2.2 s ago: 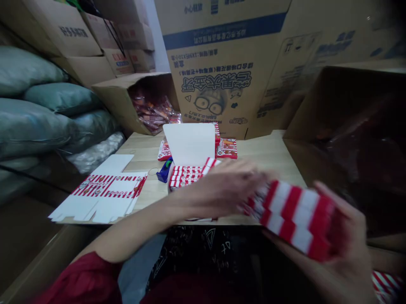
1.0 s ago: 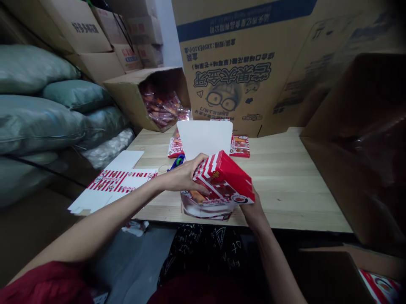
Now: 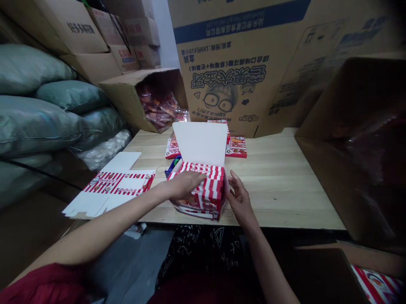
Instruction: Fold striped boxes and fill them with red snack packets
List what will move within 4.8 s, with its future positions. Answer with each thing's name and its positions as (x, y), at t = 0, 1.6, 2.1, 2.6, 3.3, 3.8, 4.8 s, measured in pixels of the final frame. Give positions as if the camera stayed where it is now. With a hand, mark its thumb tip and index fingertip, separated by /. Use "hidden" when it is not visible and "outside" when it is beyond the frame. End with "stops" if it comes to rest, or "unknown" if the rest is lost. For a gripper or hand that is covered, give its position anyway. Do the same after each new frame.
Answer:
single red snack packet: hidden (142, 143) (176, 184) (159, 146) (199, 161) (199, 176) (197, 178)
left hand: (194, 199)/(205, 181) (141, 161)/(145, 163) (155, 201)/(157, 184) (148, 153)/(151, 147) (187, 164)/(193, 160) (191, 176)/(191, 176) (195, 185)/(198, 169)

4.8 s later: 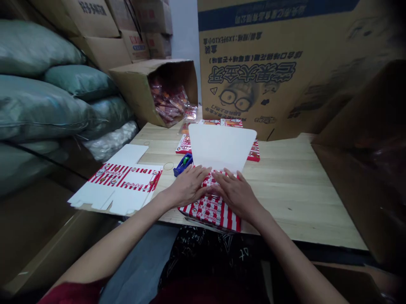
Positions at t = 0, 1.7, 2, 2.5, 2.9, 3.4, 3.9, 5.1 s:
red and white striped box with lid: (213, 196) (213, 197) (218, 190) (215, 191) (217, 189) (217, 191) (217, 189) (211, 186)
left hand: (211, 188)/(214, 171) (188, 170)/(199, 169) (189, 171)/(199, 167) (197, 165)/(197, 162) (193, 172)/(195, 168) (192, 193)/(190, 183) (191, 201)/(190, 188) unknown
right hand: (219, 185)/(213, 173) (247, 186)/(234, 177) (245, 179)/(239, 171) (209, 203)/(206, 188) (193, 183)/(191, 172) (193, 187)/(189, 177) (189, 182)/(188, 172) (235, 183)/(232, 170)

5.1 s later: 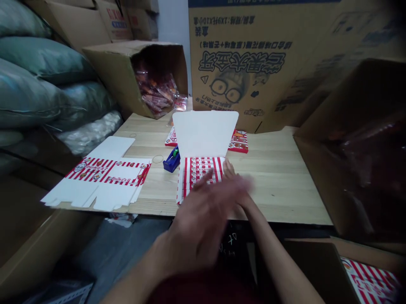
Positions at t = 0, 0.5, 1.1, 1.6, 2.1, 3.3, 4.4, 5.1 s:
red and white striped box with lid: (202, 177) (203, 181) (206, 188) (205, 185) (204, 190) (208, 195) (207, 193) (209, 197)
right hand: (225, 174)/(223, 161) (226, 179)/(219, 169) (241, 204)/(228, 201) (224, 165)/(220, 158) (219, 165)/(225, 169) (240, 217)/(227, 207) (231, 168)/(234, 160) (236, 178)/(235, 157)

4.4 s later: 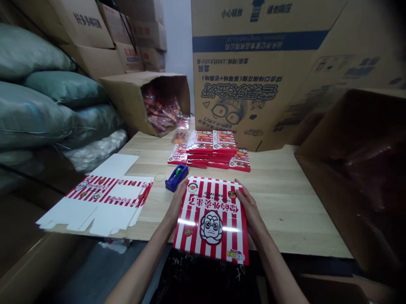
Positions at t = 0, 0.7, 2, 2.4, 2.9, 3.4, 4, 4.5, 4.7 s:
red and white striped box with lid: (211, 218) (215, 228) (215, 217) (211, 219) (217, 228) (215, 225) (210, 234) (209, 228) (208, 227)
left hand: (187, 184)/(191, 179) (191, 201)/(197, 179) (202, 206)/(197, 217) (189, 183)/(189, 187) (188, 193)/(188, 190) (174, 210)/(175, 192) (187, 196)/(189, 193) stops
right hand: (236, 191)/(238, 181) (242, 206)/(240, 183) (244, 211)/(243, 220) (228, 185)/(229, 188) (231, 193)/(228, 189) unknown

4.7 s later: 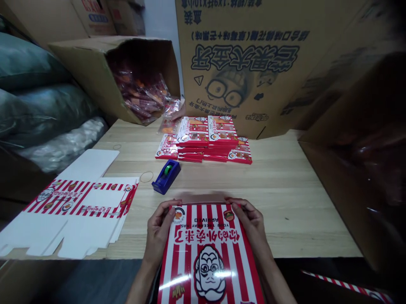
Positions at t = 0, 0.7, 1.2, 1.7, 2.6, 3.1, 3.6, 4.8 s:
red and white striped box with lid: (207, 255) (207, 260) (206, 259) (207, 263) (207, 257) (205, 259) (200, 249) (202, 250)
left hand: (176, 208)/(178, 204) (177, 205)/(179, 205) (179, 207)/(180, 202) (176, 207)/(181, 204) (177, 205)/(182, 199) (190, 211)/(194, 207) (188, 195)/(190, 197) (166, 183)/(162, 180)
right hand: (234, 204)/(230, 202) (231, 201)/(226, 202) (227, 202)/(222, 198) (226, 205)/(224, 203) (224, 204)/(220, 203) (209, 213)/(198, 206) (211, 211)/(210, 204) (211, 210)/(200, 197)

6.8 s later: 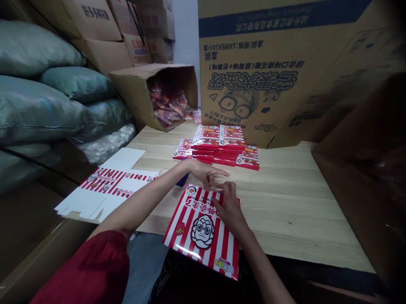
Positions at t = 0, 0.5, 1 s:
left hand: (208, 188)/(226, 179) (212, 182)/(224, 178) (209, 192)/(212, 186)
right hand: (216, 197)/(215, 187) (213, 199)/(206, 198) (213, 199)/(206, 197)

